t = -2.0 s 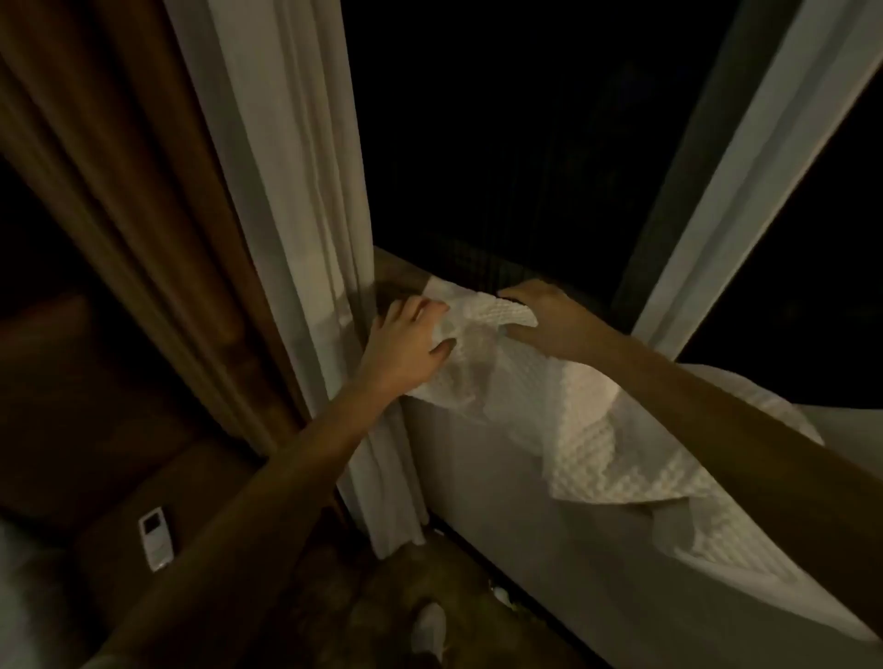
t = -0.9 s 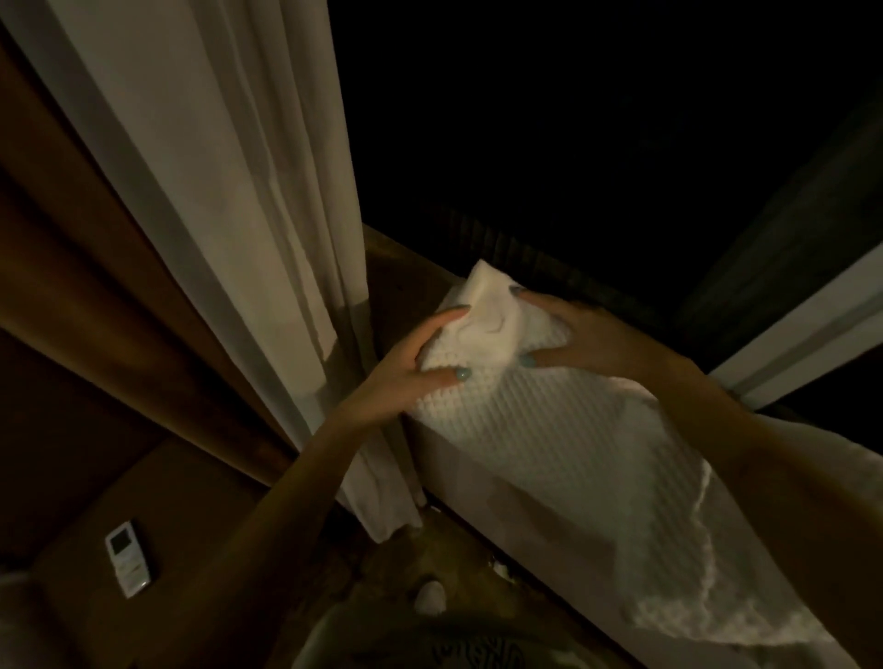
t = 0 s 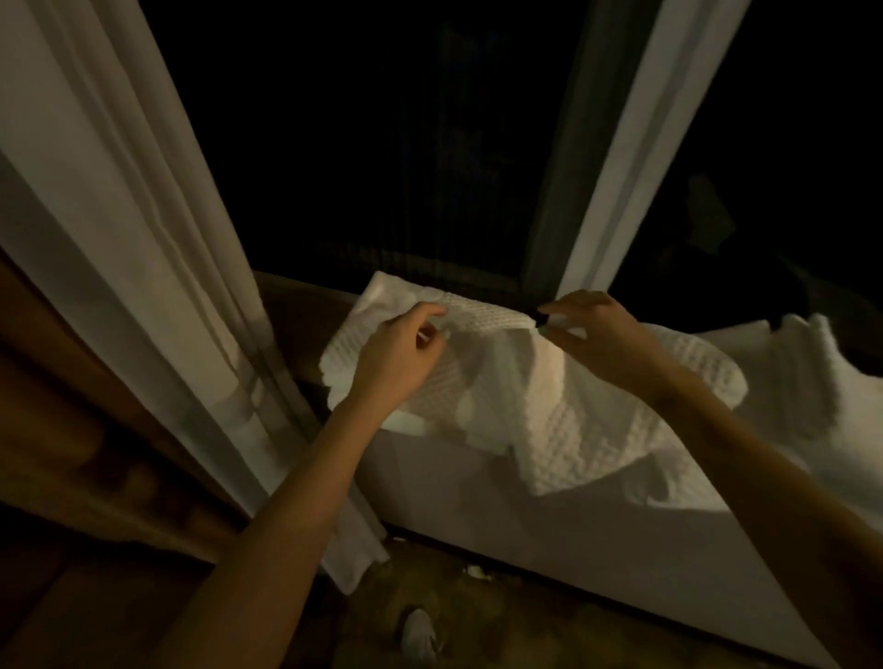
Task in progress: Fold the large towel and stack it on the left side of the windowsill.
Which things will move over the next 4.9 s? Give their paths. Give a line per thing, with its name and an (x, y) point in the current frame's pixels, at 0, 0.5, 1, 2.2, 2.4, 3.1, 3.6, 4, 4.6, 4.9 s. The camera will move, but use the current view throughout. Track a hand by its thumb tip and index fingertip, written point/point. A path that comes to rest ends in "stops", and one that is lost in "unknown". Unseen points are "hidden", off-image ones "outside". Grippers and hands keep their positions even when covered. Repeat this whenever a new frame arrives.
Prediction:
white waffle-textured towel: (607, 414) (598, 399) (597, 396) (640, 396) (593, 342) (437, 328) (439, 341) (433, 328) stops
left hand: (442, 329)/(444, 307) (540, 394)/(514, 362) (538, 406)/(515, 362) (577, 329)/(578, 322) (510, 267)/(511, 263) (360, 265)/(357, 266) (378, 257)/(382, 245) (358, 251)/(354, 247) (358, 279)/(346, 272) (343, 301)/(331, 270)
right hand: (544, 329)/(537, 311) (674, 366)/(688, 341) (663, 358)/(686, 309) (729, 403)/(750, 342) (685, 349)/(713, 291) (487, 328)/(514, 297) (512, 311)/(512, 297) (502, 274)/(506, 276) (505, 287)/(518, 285) (494, 337)/(512, 308)

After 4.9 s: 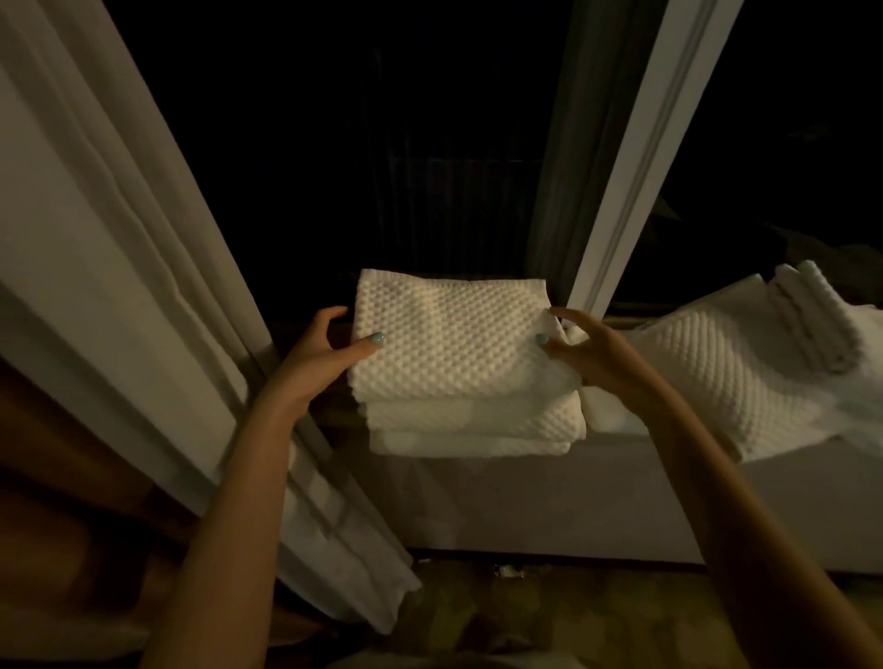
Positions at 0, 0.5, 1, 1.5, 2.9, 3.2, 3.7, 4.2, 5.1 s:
white waffle-textured towel: (462, 338) (468, 327) (471, 343) (502, 331) stops
white waffle-textured towel: (832, 331) (832, 331) (832, 331) (832, 331) (753, 343) (743, 366) (738, 377) (726, 348) (645, 402)
left hand: (380, 333)/(351, 302) (393, 327)/(373, 278) (379, 385)/(362, 375) (398, 404)/(374, 387) (863, 325)/(819, 299) (847, 297)/(823, 281) (851, 302)/(825, 268) outside/(879, 258) (730, 345)/(735, 325)
right hand: (539, 339)/(545, 306) (543, 332)/(544, 288) (531, 416)/(571, 354) (538, 426)/(560, 394) outside outside outside outside (874, 354)/(863, 337)

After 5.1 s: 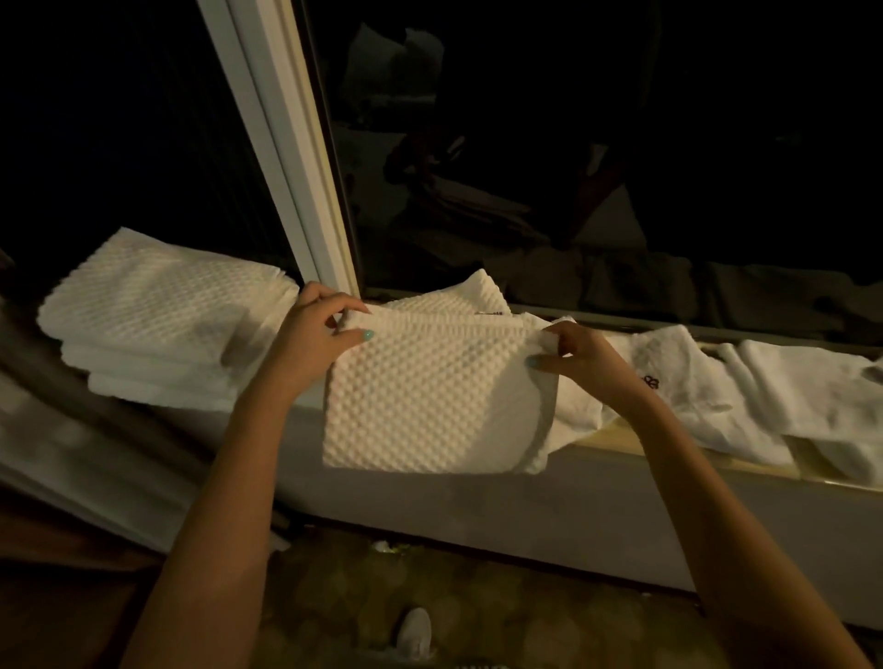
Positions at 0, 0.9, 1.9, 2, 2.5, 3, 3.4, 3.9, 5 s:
white waffle-textured towel: (441, 393) (436, 379) (439, 382) (438, 383) (444, 379) (444, 380) (447, 380) (452, 388) (92, 245)
left hand: (366, 331)/(366, 312) (358, 314)/(343, 321) (366, 313)/(356, 308) (361, 326)/(343, 311) (364, 361)/(348, 325) (362, 339)/(366, 319) (370, 335)/(377, 330) (372, 353)/(345, 299) (25, 202)/(44, 179)
right hand: (530, 356)/(534, 339) (507, 307)/(520, 325) (507, 379)/(516, 326) (512, 381)/(523, 329) (512, 381)/(544, 334) (517, 373)/(544, 362) (519, 378)/(536, 371) (532, 387)/(575, 335) (200, 240)/(201, 189)

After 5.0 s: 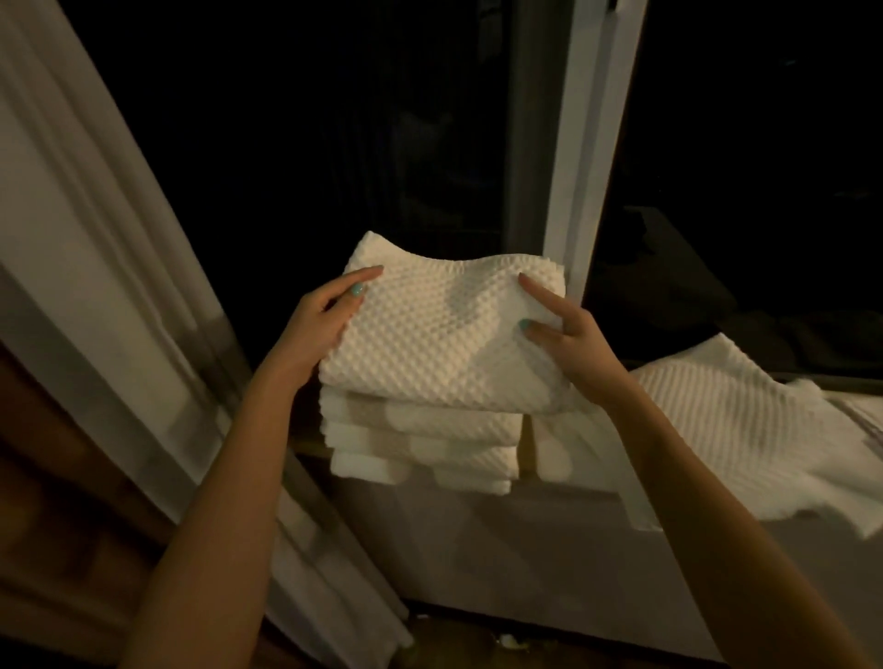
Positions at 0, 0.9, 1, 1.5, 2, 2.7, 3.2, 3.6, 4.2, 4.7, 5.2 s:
white waffle-textured towel: (448, 328) (422, 346) (422, 347) (431, 352) stops
white waffle-textured towel: (731, 428) (731, 428) (731, 428) (731, 428) (731, 428) (700, 425) (705, 422) (731, 438) (730, 476) stops
left hand: (364, 291)/(383, 269) (373, 322)/(371, 297) (378, 324)/(373, 297) (439, 313)/(442, 295) (639, 350)/(631, 330) (631, 411)/(586, 402) (640, 421)/(585, 407) (662, 440)/(610, 413) (652, 446)/(636, 433) (623, 409)/(612, 383) (646, 395)/(637, 398)
right hand: (522, 319)/(522, 272) (492, 337)/(498, 310) (481, 332)/(492, 301) (491, 341)/(492, 314) (740, 365)/(744, 348) (766, 381)/(753, 370) (758, 364)/(742, 349) (814, 377)/(803, 342) (820, 433)/(815, 418) (817, 405)/(816, 406) (811, 406)/(807, 398)

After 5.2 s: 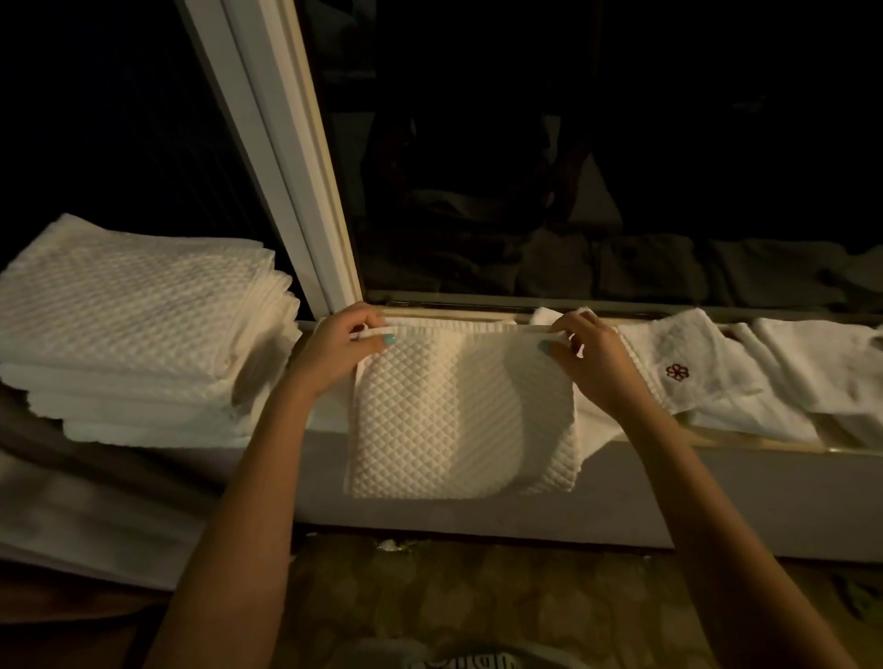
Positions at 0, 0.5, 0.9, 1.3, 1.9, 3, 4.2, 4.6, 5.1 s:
white waffle-textured towel: (464, 410) (463, 405) (462, 406) (462, 405) (458, 413) (459, 407) (27, 239) (83, 258) (114, 279)
left hand: (392, 339)/(379, 343) (394, 329)/(377, 331) (377, 340)/(370, 341) (387, 356)/(377, 358) (386, 400)/(346, 391) (388, 381)/(370, 328) outside outside/(16, 186) (11, 228)/(33, 211)
right hand: (546, 342)/(548, 333) (542, 332)/(541, 331) (534, 329)/(531, 325) (543, 341)/(560, 327) (522, 391)/(558, 341) (544, 370)/(537, 330) (133, 210)/(141, 151) (157, 240)/(176, 199) (184, 240)/(192, 216)

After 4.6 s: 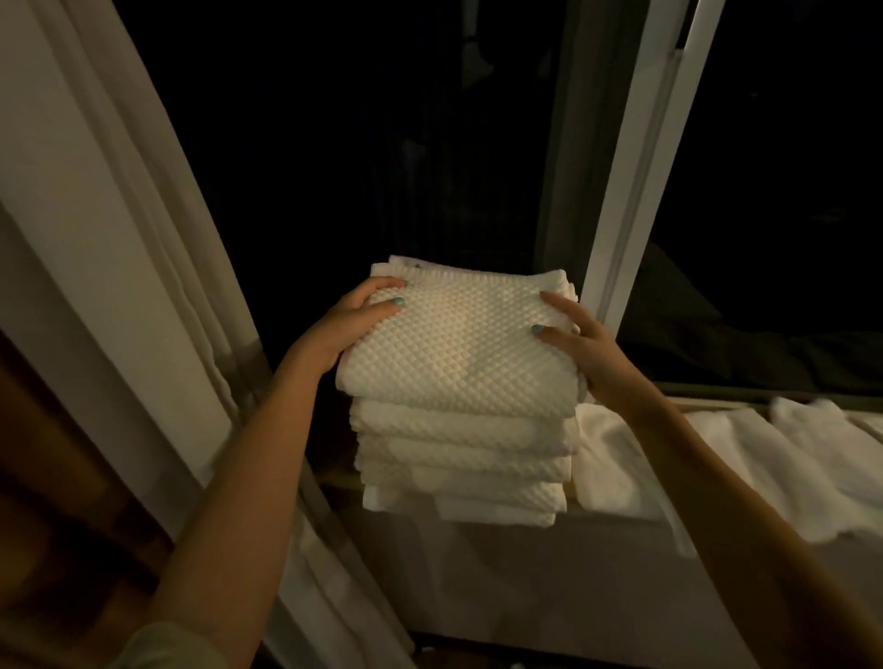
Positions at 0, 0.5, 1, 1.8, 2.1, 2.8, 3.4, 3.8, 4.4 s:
white waffle-textured towel: (462, 339) (465, 358) (457, 349) stops
smooth white hand towel: (738, 476) (738, 476) (738, 476) (738, 476) (738, 476) (738, 476) (731, 475) (729, 473) (771, 487)
left hand: (407, 299)/(412, 284) (403, 315)/(402, 302) (401, 312)/(393, 293) (415, 313)/(416, 287) (439, 308)/(442, 272) (691, 446)/(686, 421) (668, 464)/(654, 475) (681, 441)/(652, 435) (709, 430)/(676, 426)
right hand: (536, 326)/(539, 295) (538, 327)/(532, 307) (533, 322)/(530, 304) (496, 345)/(488, 328) (525, 347)/(511, 336) (814, 474)/(799, 445) (788, 444)/(781, 439) (763, 447)/(766, 421) (829, 463)/(825, 408)

